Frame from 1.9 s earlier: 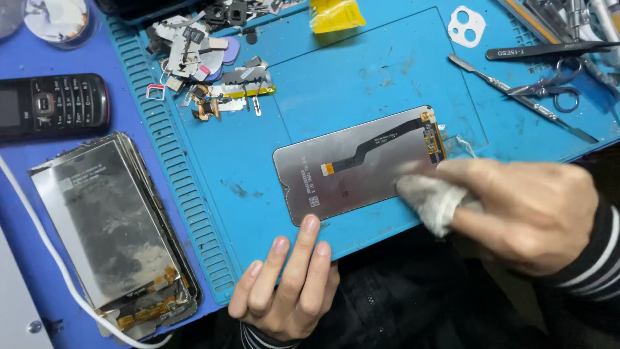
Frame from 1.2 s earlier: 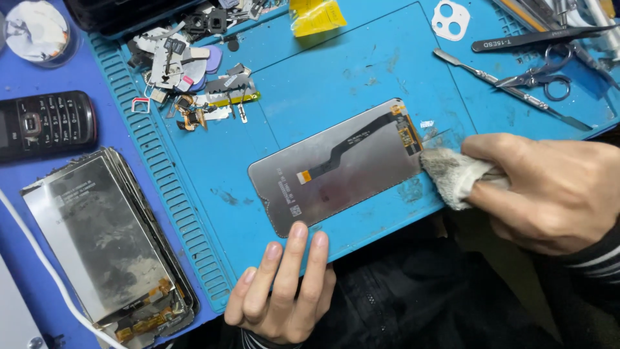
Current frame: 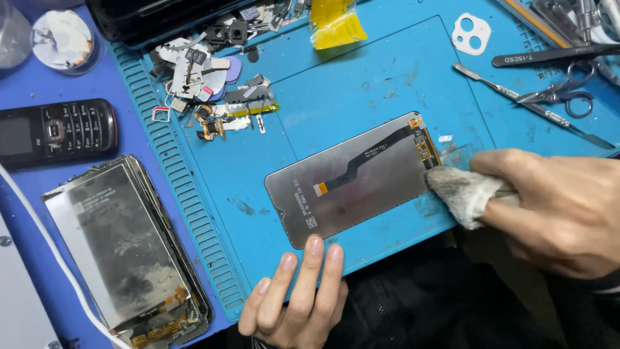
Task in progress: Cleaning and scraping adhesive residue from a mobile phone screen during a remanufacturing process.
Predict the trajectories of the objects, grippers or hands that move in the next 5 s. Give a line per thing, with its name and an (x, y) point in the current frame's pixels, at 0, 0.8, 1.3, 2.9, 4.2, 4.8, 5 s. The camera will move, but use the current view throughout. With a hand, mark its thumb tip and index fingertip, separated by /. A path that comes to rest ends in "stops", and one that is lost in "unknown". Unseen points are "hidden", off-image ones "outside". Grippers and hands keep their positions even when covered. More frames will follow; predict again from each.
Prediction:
dirty white cloth: (465, 193) (419, 130) (254, 199) outside outside outside hidden
double-ended metal scraper: (532, 106) (532, 106) (532, 106) (532, 106) (613, 59) (608, 89) (550, 87)
left hand: (325, 258)/(340, 251) (325, 254)/(335, 256) (318, 249)/(321, 244) (372, 228)/(372, 226) (443, 247)/(392, 187) (436, 247)/(405, 206) (471, 262)/(443, 208)
right hand: (511, 223)/(471, 196) (470, 133)/(446, 122) (342, 177)/(335, 173) (611, 35)/(598, 44) (562, 93)/(535, 72) (493, 126)/(510, 108) (465, 119)/(498, 94)

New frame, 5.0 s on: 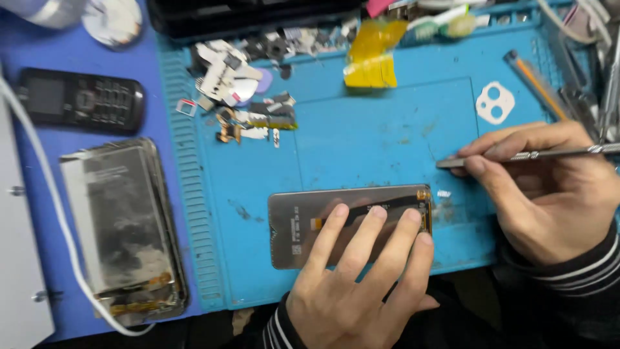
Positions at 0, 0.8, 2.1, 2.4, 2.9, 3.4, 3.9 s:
double-ended metal scraper: (552, 153) (546, 223) (504, 230) (509, 231) (541, 217) (552, 198) (557, 207)
left hand: (443, 291)/(431, 237) (427, 258)/(426, 246) (430, 253)/(423, 253) (428, 250)/(423, 254) (428, 247)/(429, 245) (424, 254)/(435, 240) (427, 250)/(436, 241)
right hand: (472, 164)/(508, 149) (521, 219)/(509, 217) (491, 238)/(509, 224) (490, 239)/(500, 225) (518, 212)/(532, 222) (501, 198)/(497, 202) (493, 207)/(482, 207)

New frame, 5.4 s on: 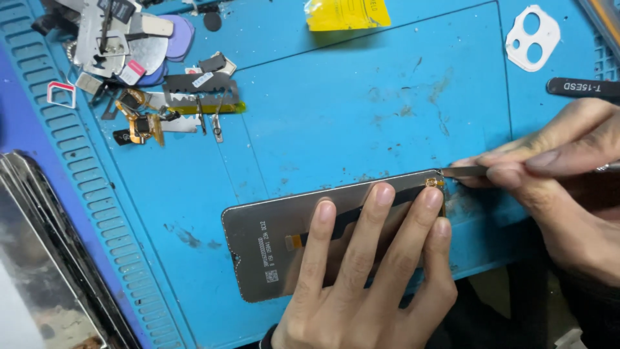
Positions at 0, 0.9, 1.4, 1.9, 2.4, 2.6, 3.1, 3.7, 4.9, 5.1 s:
double-ended metal scraper: (579, 169) (580, 169) (580, 171) (576, 167) (568, 160) (561, 166) (559, 159) (563, 138) (556, 142) (555, 143)
left hand: (417, 247)/(437, 234) (417, 247)/(439, 235) (417, 245)/(435, 235) (417, 240)/(438, 231) (421, 238)/(434, 232) (422, 236)/(430, 234) (422, 240)/(429, 237) (426, 234)/(424, 239) (422, 245)/(429, 240) (423, 238)/(427, 240)
right hand: (496, 164)/(494, 168) (498, 168)/(502, 172) (500, 174)/(541, 153) (500, 165)/(522, 156) (496, 156)/(507, 163) (505, 171)/(529, 146) (496, 168)/(525, 142) (503, 153)/(515, 136) (506, 150)/(531, 122) (505, 154)/(533, 126)

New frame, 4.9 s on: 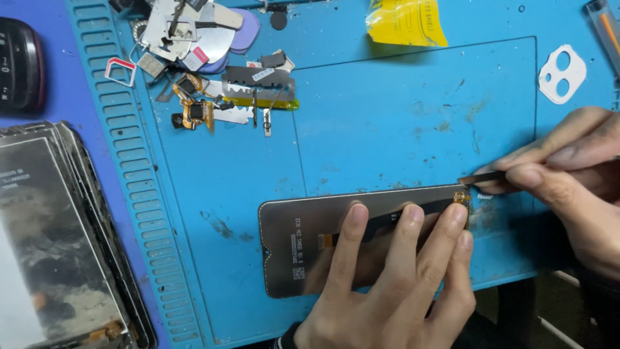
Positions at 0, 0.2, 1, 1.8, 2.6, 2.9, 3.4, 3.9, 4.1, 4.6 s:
double-ended metal scraper: (581, 163) (581, 164) (574, 161) (568, 160) (561, 168) (561, 172) (600, 171) (599, 183) (599, 177) (591, 184)
left hand: (447, 254)/(458, 250) (448, 247)/(455, 249) (450, 250)/(454, 249) (446, 247)/(452, 246) (459, 240)/(449, 248) (458, 241)/(449, 251) (454, 255)/(454, 256) (453, 250)/(460, 249) (451, 253)/(457, 250) (448, 249)/(456, 249)
right hand: (529, 167)/(558, 141) (528, 171)/(561, 146) (511, 162)/(513, 165) (504, 169)/(511, 169) (492, 181)/(518, 151) (490, 186)/(522, 159) (569, 173)/(548, 170) (536, 185)/(527, 187) (529, 182)/(556, 173) (520, 181)/(550, 175)

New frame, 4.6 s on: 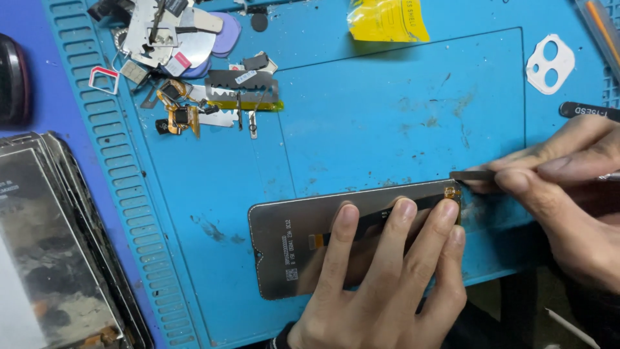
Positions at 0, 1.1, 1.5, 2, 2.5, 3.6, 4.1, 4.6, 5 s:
double-ended metal scraper: (583, 176) (583, 176) (584, 177) (589, 173) (596, 178) (597, 180) (596, 184) (587, 153) (575, 158)
left hand: (439, 245)/(446, 245) (434, 242)/(451, 238) (438, 239)/(453, 234) (437, 242)/(455, 235) (431, 244)/(456, 236) (433, 247)/(456, 234) (437, 247)/(453, 239) (439, 247)/(443, 244) (441, 248)/(444, 247)
right hand: (513, 175)/(542, 168) (508, 169)/(523, 181) (512, 174)/(557, 155) (510, 169)/(547, 143) (517, 172)/(551, 147) (510, 175)/(556, 150) (511, 177)/(531, 184) (525, 165)/(544, 139) (509, 165)/(512, 165)

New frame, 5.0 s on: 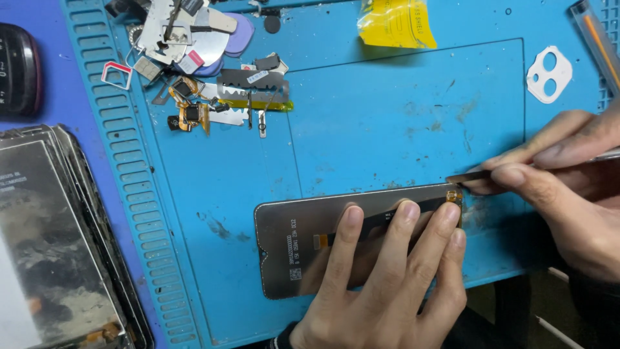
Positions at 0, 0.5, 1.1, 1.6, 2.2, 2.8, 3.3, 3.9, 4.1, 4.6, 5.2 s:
double-ended metal scraper: (575, 160) (582, 162) (562, 163) (507, 168) (558, 170) (596, 173) (597, 157) (592, 157) (569, 159) (532, 166) (515, 157)
right hand: (511, 167)/(513, 167) (516, 169)/(509, 167) (499, 171)/(501, 169) (443, 183)/(474, 160) (485, 179)/(473, 177) (555, 177)/(571, 152) (536, 159)/(532, 152) (525, 162)/(533, 156) (493, 175)/(530, 145) (454, 183)/(495, 159) (445, 176)/(482, 155)

